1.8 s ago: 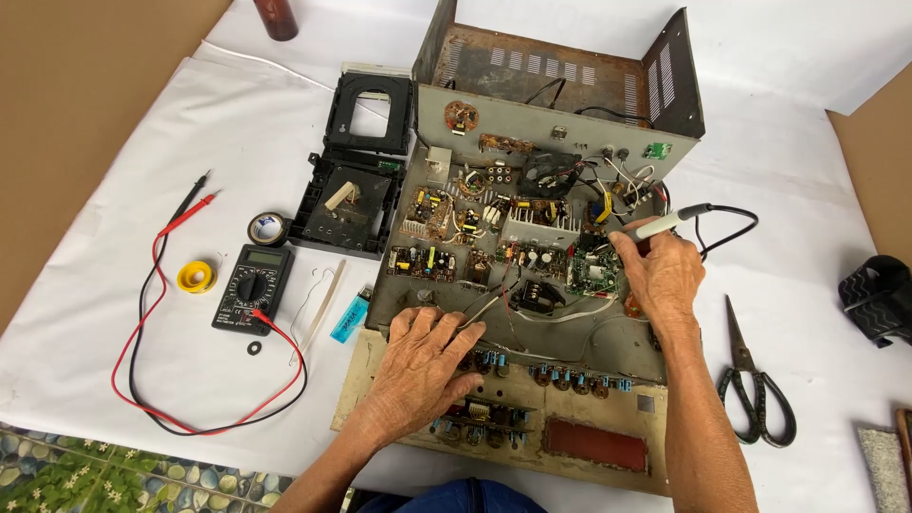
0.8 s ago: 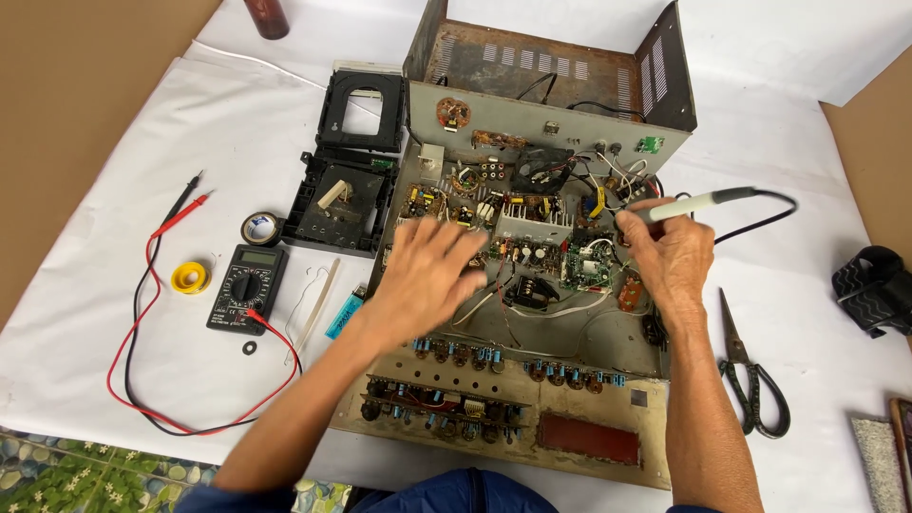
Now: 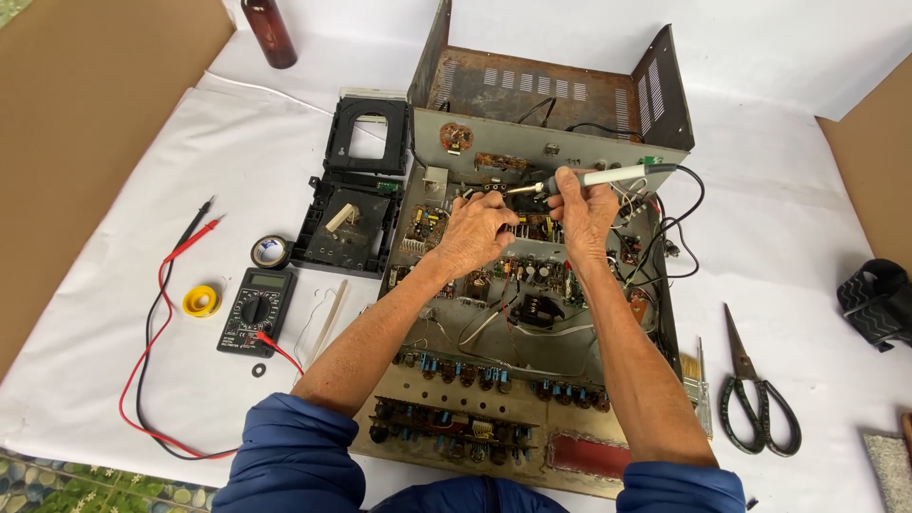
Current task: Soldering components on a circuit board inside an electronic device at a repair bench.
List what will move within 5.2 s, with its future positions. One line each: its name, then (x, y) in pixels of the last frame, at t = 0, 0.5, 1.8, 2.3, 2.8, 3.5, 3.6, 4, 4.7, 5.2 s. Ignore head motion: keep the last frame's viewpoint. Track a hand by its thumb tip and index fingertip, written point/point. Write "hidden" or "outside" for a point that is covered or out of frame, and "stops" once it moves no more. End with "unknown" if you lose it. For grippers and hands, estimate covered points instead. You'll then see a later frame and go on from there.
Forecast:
white-handled soldering iron: (587, 180) (587, 184) (571, 190) (560, 191) stops
left hand: (511, 240)/(512, 229) (487, 223)/(494, 210) (472, 217)/(472, 219) (470, 221)/(467, 218) (487, 225)/(482, 213) (489, 230)/(478, 224) (489, 230)/(480, 219) (486, 231)/(491, 209) stops
right hand: (564, 166)/(558, 180) (564, 174)/(560, 172) (546, 182)/(540, 194) (533, 189)/(533, 195) (526, 196)/(526, 198) (533, 192)/(534, 195) stops

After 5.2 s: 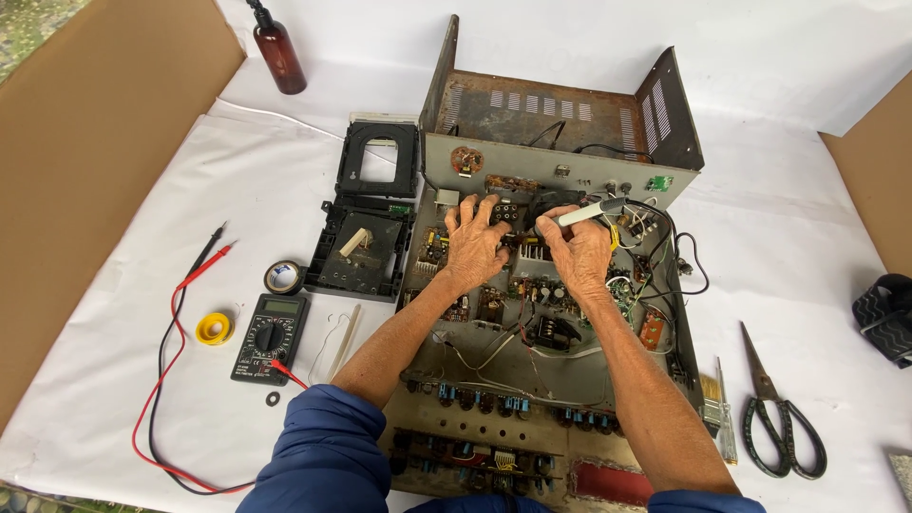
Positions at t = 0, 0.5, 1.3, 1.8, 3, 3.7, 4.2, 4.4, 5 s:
white-handled soldering iron: (570, 218) (570, 218) (570, 218) (571, 218) (582, 213) (535, 223) (532, 234) stops
left hand: (499, 251)/(501, 235) (498, 249)/(501, 236) (499, 251)/(501, 236) (499, 250)/(501, 237) (496, 253)/(496, 230) (464, 282)/(463, 266) (469, 282)/(469, 273) (476, 275)/(469, 272) (466, 281)/(470, 273)
right hand: (544, 217)/(545, 220) (543, 217)/(546, 222) (544, 217)/(547, 222) (545, 217)/(548, 222) (551, 212)/(554, 216) (502, 236)/(505, 232) (508, 247)/(512, 263) (500, 242)/(505, 240) (498, 249)/(506, 245)

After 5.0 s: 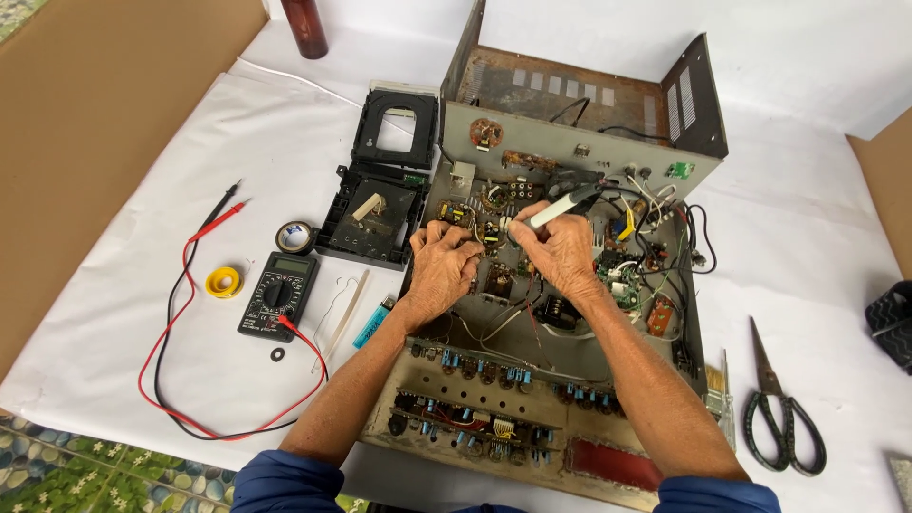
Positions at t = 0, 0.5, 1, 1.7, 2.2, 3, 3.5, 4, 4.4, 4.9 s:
white-handled soldering iron: (546, 215) (540, 219) (543, 219) (550, 215) (547, 216) (552, 206) (537, 222) (541, 231) (544, 232) (538, 239)
left hand: (475, 259)/(481, 251) (473, 257)/(481, 248) (475, 257)/(474, 256) (474, 257)/(475, 253) (474, 258)/(476, 253) (475, 257)/(476, 255) (471, 256)/(475, 255) (470, 257)/(477, 253) (452, 253)/(467, 244) (443, 287)/(445, 275)
right hand: (511, 227)/(519, 224) (510, 231)/(517, 233) (508, 227)/(524, 230) (525, 243)/(523, 241) (531, 225)/(523, 230) (520, 220)/(529, 219) (509, 233)/(514, 226) (511, 240)/(516, 232) (513, 239)/(519, 233) (508, 246)/(515, 238)

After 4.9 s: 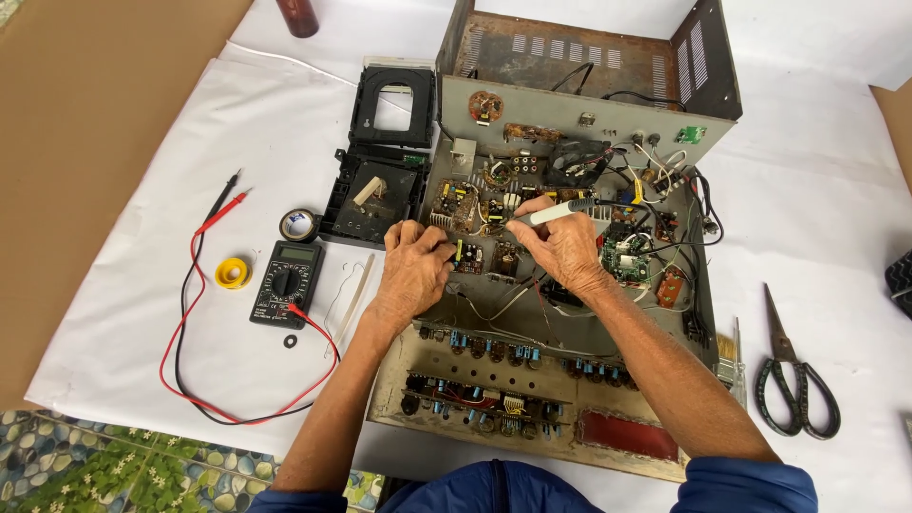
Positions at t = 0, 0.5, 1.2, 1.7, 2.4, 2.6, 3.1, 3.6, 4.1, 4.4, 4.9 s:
white-handled soldering iron: (543, 215) (543, 217) (553, 204) (549, 202) (527, 199) (529, 198) (537, 195) (534, 199) (526, 191) (532, 196) (513, 212)
left hand: (448, 268)/(450, 255) (443, 274)/(450, 258) (443, 256)/(444, 234) (446, 258)/(446, 232) (451, 262)/(452, 232) (451, 263)/(451, 237) (451, 261)/(451, 232) (451, 263)/(448, 226) (450, 264)/(447, 226) (450, 264)/(443, 225) (450, 265)/(439, 223)
right hand: (512, 224)/(519, 215) (507, 222)/(512, 214) (518, 208)/(521, 201) (531, 203)/(519, 203) (501, 203)/(499, 205) (500, 200)/(500, 198) (511, 195)/(512, 191) (507, 201)/(508, 197) (502, 195)/(504, 195) (512, 191)/(510, 192) (493, 211)/(491, 205)

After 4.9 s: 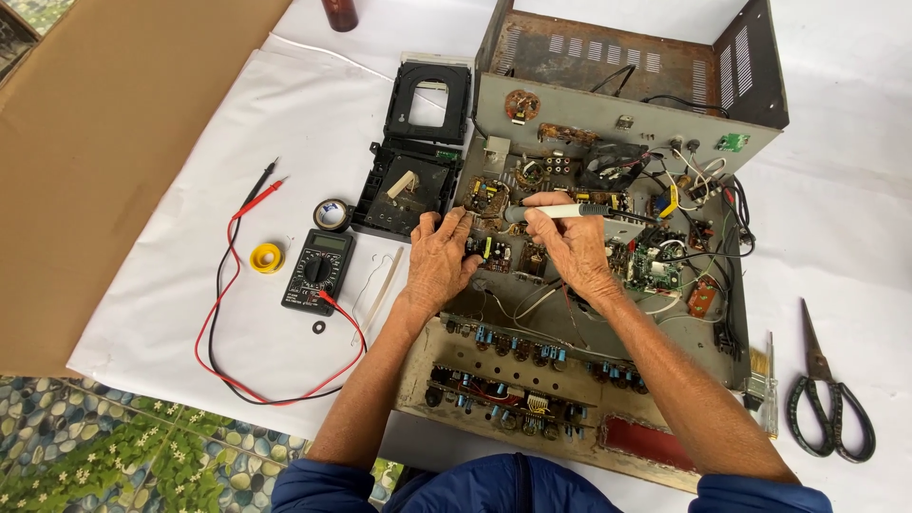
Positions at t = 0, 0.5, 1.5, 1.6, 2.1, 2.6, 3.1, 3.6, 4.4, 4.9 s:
white-handled soldering iron: (546, 212) (552, 213) (537, 226) (538, 225) (552, 220) (572, 242) (568, 244) (571, 242) (568, 248) (566, 251)
left hand: (477, 262)/(468, 220) (477, 264)/(468, 220) (475, 264)/(467, 221) (475, 263)/(468, 221) (476, 266)/(467, 222) (467, 273)/(463, 238) stops
right hand: (526, 210)/(523, 204) (531, 208)/(528, 205) (511, 229)/(520, 226) (511, 231)/(517, 225) (528, 230)/(528, 219) (537, 232)/(551, 222) (531, 239)/(544, 225) (531, 242)/(545, 225) (533, 250)/(546, 227) (535, 256)/(548, 229)

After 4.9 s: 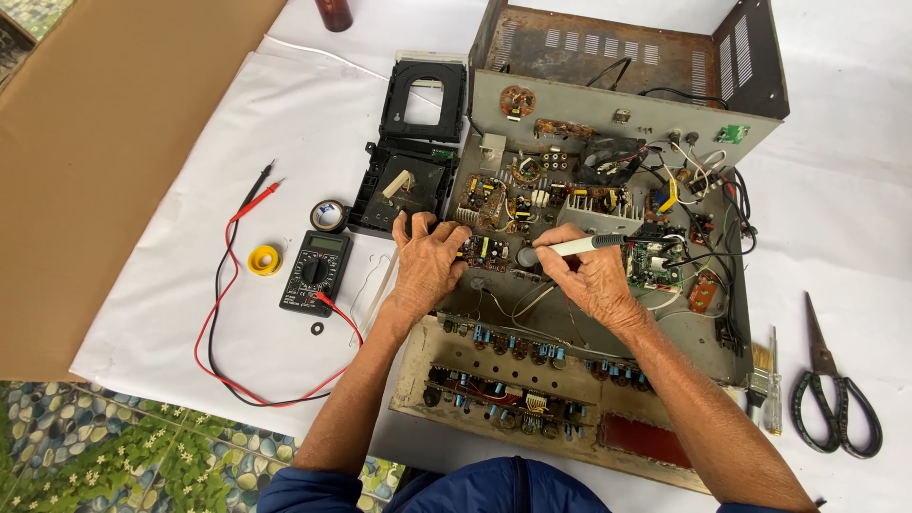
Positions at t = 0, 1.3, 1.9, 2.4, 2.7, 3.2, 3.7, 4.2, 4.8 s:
white-handled soldering iron: (564, 248) (589, 238) (595, 240) (590, 239) (594, 237) (579, 239) (581, 241) (577, 241) (580, 228)
left hand: (461, 267)/(465, 235) (462, 270)/(478, 239) (462, 272)/(480, 246) (463, 268)/(480, 246) (467, 267)/(480, 246) (468, 264)/(476, 244) stops
right hand: (534, 253)/(546, 226) (540, 232)/(561, 228) (544, 225)/(566, 226) (541, 221)/(564, 229) (566, 230)/(564, 227) (548, 225)/(551, 216) (541, 253)/(556, 215) (553, 243)/(553, 214) (555, 230)/(554, 219)

